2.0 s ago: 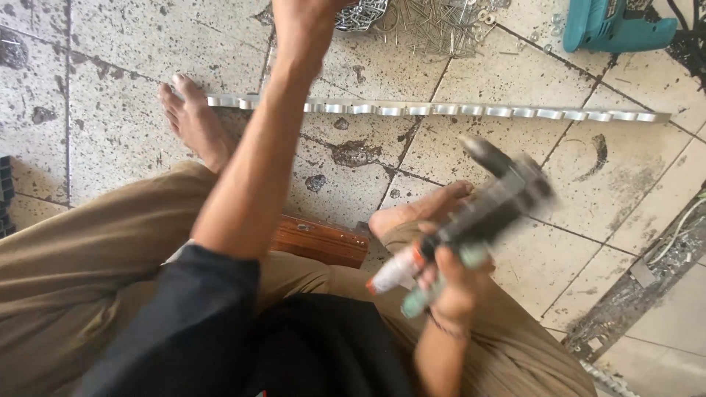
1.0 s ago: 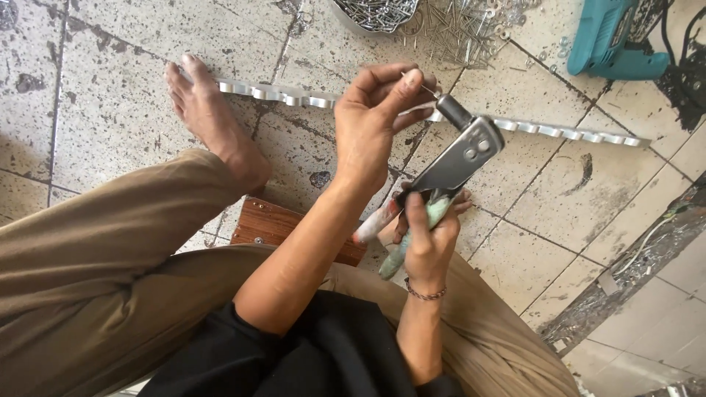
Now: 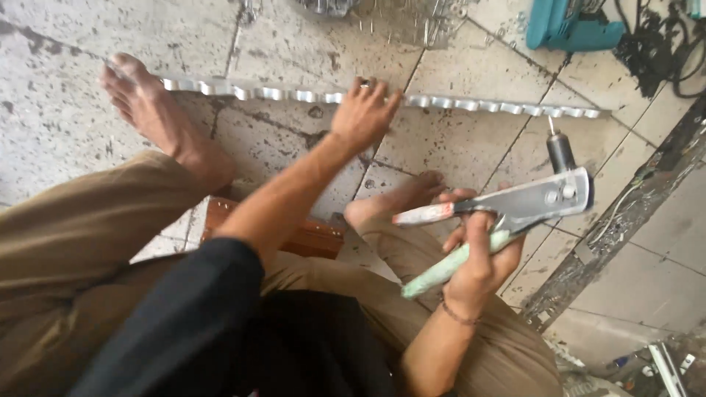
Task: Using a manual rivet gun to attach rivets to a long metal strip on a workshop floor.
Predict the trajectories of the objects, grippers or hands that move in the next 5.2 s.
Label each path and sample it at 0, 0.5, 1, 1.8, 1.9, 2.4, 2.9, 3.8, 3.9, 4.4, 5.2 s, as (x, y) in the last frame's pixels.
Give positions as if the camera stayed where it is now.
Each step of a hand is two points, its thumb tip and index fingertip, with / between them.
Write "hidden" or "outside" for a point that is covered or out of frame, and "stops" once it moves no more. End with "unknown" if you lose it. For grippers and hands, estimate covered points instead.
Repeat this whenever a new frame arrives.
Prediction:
manual rivet gun: (516, 210) (410, 156) (412, 143) (409, 138) (412, 135) (407, 133) (410, 137) (404, 133) (404, 117) (406, 122) (446, 136)
long wavy metal strip: (381, 99) (378, 91) (378, 92) (374, 93) (377, 92) (358, 71) (358, 71) (358, 71) (358, 71) (358, 71) (345, 54)
left hand: (387, 116)/(399, 80) (378, 88)/(379, 84) (371, 95)/(393, 80) (383, 94)/(394, 87) (386, 94)/(395, 78) (432, 100)/(418, 112) (441, 88)/(426, 101) (434, 74)/(417, 85) (431, 75)/(416, 84) (423, 66)/(421, 80) (421, 64)/(405, 63)
right hand: (480, 216)/(507, 181) (393, 167)/(409, 163) (396, 146)/(408, 153) (398, 140)/(408, 143) (399, 139)/(411, 140) (385, 140)/(404, 136) (381, 168)/(398, 175) (394, 175)/(415, 171) (400, 170)/(430, 175) (383, 166)/(411, 179) (407, 207)/(412, 184)

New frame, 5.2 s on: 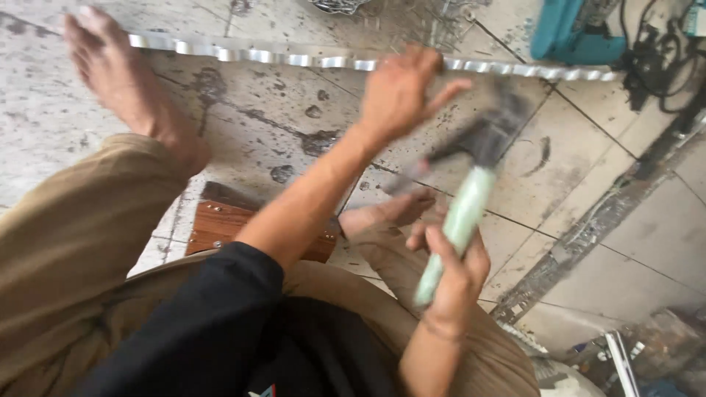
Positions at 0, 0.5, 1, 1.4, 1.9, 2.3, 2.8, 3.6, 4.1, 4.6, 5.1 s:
manual rivet gun: (477, 165) (542, 284) (540, 325) (503, 239) (469, 193) (468, 202) (468, 202) (404, 141) (400, 126) (404, 125) (403, 143)
long wavy metal strip: (373, 64) (390, 87) (421, 90) (421, 90) (421, 90) (421, 90) (421, 90) (394, 77) (388, 79) stops
silver blind rivet: hidden hidden hidden hidden (496, 114) (491, 123) (471, 97) hidden hidden hidden hidden
left hand: (451, 85)/(429, 79) (373, 79)/(369, 70) unknown
right hand: (432, 234)/(435, 210) (461, 281)/(453, 289) (464, 321)/(486, 256) (515, 250)/(475, 208) (487, 206)/(430, 186) (449, 210)/(428, 192) (427, 244)/(455, 215) (388, 153)/(398, 148) (388, 131)/(398, 133) (398, 142)/(409, 135) (382, 178)/(386, 188)

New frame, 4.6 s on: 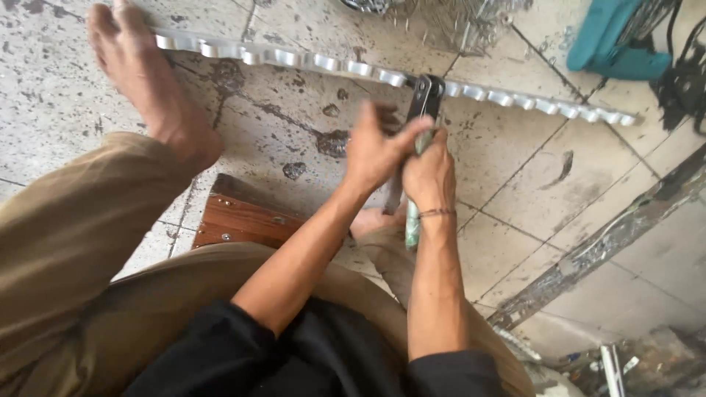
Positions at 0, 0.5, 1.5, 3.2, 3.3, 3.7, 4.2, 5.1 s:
manual rivet gun: (419, 132) (418, 151) (409, 157) (533, 342) (524, 333) (472, 228) (500, 240) (490, 251)
silver blind rivet: hidden hidden hidden hidden hidden (489, 109) (531, 153) (523, 131)
left hand: (429, 124)/(401, 114) (457, 113)/(428, 103) (445, 112)/(423, 113) unknown
right hand: (413, 151)/(424, 143) (394, 185)/(398, 195) (388, 191)/(389, 192) (521, 365)/(519, 282) (509, 352)/(496, 285) (471, 242)/(432, 209) (492, 254)/(453, 218) (449, 279)/(479, 250)

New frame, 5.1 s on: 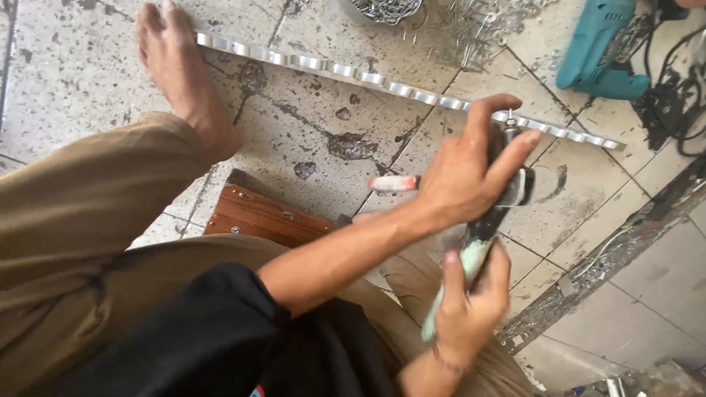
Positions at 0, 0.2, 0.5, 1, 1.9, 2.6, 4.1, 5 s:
manual rivet gun: (483, 218) (448, 197) (399, 142) (381, 126) (380, 129) (377, 136) (385, 128) (492, 257)
long wavy metal strip: (408, 92) (408, 92) (408, 92) (370, 87) (397, 88) stops
silver blind rivet: (511, 115) (458, 113) hidden hidden hidden hidden hidden hidden
left hand: (526, 139)/(509, 103) (436, 106)/(448, 97) (366, 106)/(364, 65) (359, 90)/(361, 77) (407, 83)/(391, 101) (407, 74)/(392, 105) (412, 58)/(400, 103) outside/(373, 4)
right hand: (447, 250)/(474, 223) (421, 206)/(434, 185) (384, 158)/(397, 156) (365, 136)/(381, 134) (352, 164)/(369, 154) (362, 188)/(359, 192) (372, 164)/(368, 178) (393, 244)/(402, 229)

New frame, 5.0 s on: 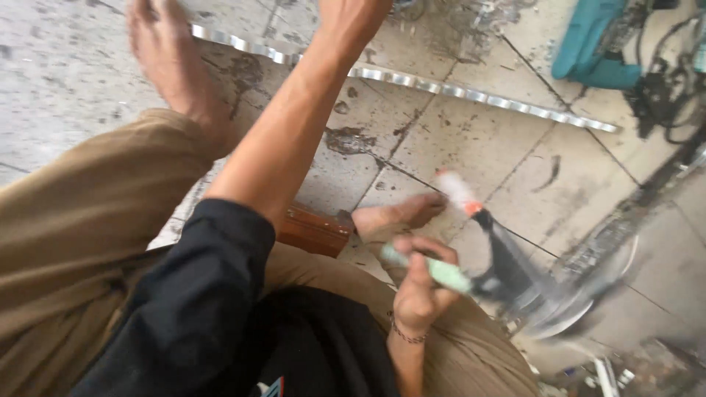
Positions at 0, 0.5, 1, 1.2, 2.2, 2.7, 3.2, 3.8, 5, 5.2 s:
manual rivet gun: (516, 278) (495, 308) (489, 280) (493, 228) (481, 229) (483, 225) (480, 223) (469, 191) (436, 198) (432, 198)
silver blind rivet: hidden hidden hidden hidden hidden hidden hidden (453, 109) (439, 124) hidden
right hand: (416, 262)/(425, 248) (472, 299)/(505, 275) (474, 283)/(486, 253) (499, 251)/(477, 221) (517, 235)/(464, 223) (514, 229)/(467, 219) (510, 220)/(461, 210) (482, 194)/(452, 179) (405, 200)/(428, 179) (394, 201)/(424, 188)

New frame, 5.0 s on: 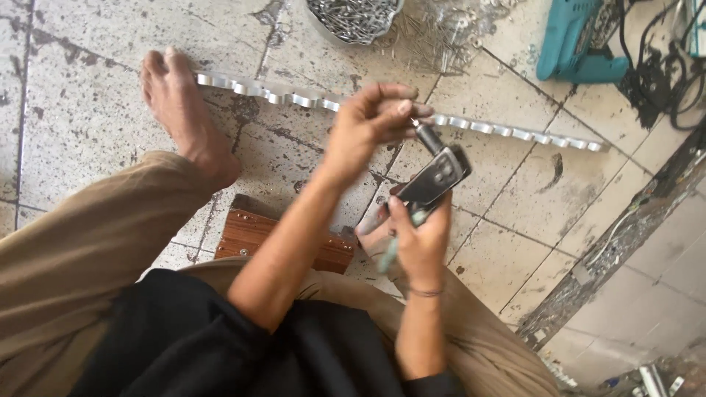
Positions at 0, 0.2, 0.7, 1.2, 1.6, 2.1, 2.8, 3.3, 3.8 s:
manual rivet gun: (421, 192) (419, 193) (410, 176) (353, 155) (343, 150) (348, 154) (341, 146) (353, 147) (355, 147)
left hand: (409, 105)/(412, 89) (441, 116)/(443, 111) (348, 98)/(367, 96) (341, 114)/(334, 110) (343, 114)/(341, 111) (355, 103)/(358, 119) (349, 99)/(346, 115) (359, 88)/(364, 112) (366, 88)/(369, 111)
right hand: (391, 196)/(413, 175) (386, 200)/(414, 185) (380, 176)/(403, 152) (335, 157)/(364, 147) (329, 153)/(346, 144) (332, 190)/(343, 191) (337, 189)/(347, 194) (334, 184)/(351, 187) (350, 176)/(372, 187)

